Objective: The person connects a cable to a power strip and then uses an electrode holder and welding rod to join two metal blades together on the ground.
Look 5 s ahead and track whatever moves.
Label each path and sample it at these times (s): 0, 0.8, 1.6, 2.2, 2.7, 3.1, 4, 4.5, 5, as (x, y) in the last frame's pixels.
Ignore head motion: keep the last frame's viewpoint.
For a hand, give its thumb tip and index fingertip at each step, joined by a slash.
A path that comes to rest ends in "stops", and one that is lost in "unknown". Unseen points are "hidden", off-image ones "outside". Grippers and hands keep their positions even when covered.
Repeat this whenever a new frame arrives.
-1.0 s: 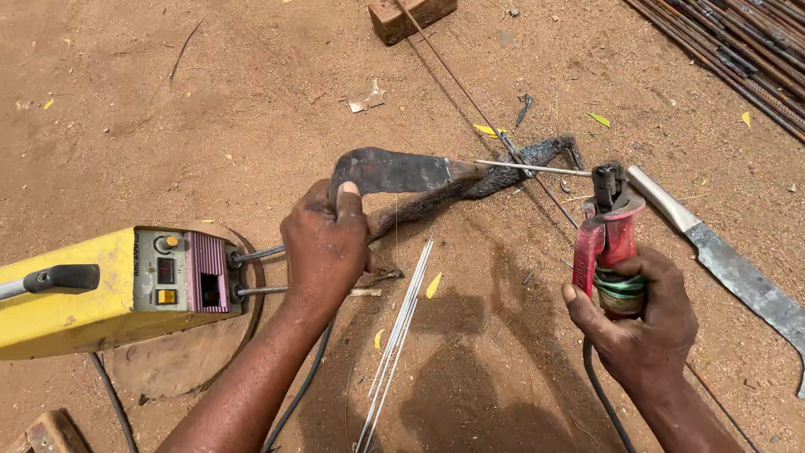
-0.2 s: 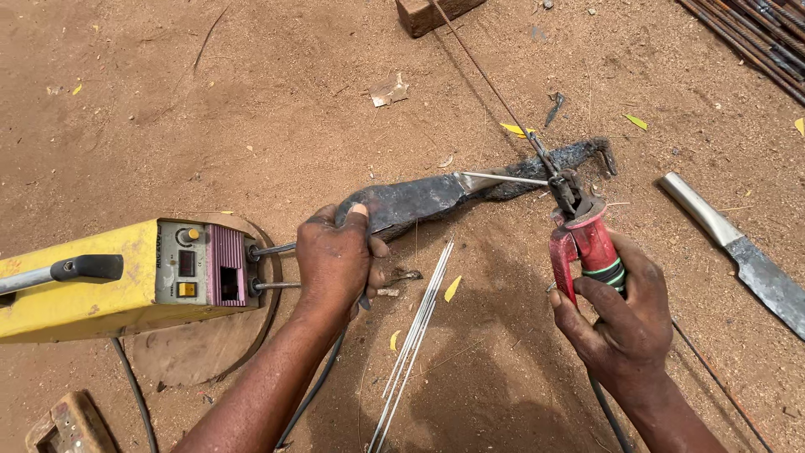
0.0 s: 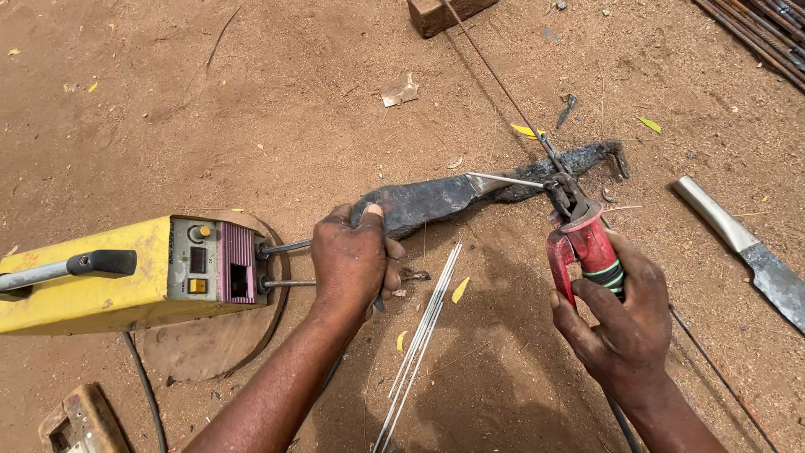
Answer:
red electrode holder with welding rod: (586, 242) (579, 242) (567, 244) (576, 246) (573, 246) stops
left hand: (374, 214)/(380, 217) (372, 214)/(372, 216) (374, 211)/(379, 213) (375, 206)/(368, 204) (377, 206)/(360, 201) (376, 203)/(378, 210) (377, 203)/(377, 208) (374, 201)/(378, 208) (375, 203)/(370, 205)
right hand: (551, 301)/(575, 288) (545, 300)/(570, 288) (538, 301)/(558, 290) (539, 302)/(564, 293) (540, 304)/(560, 294) (537, 302)/(557, 286) (537, 303)/(559, 292) stops

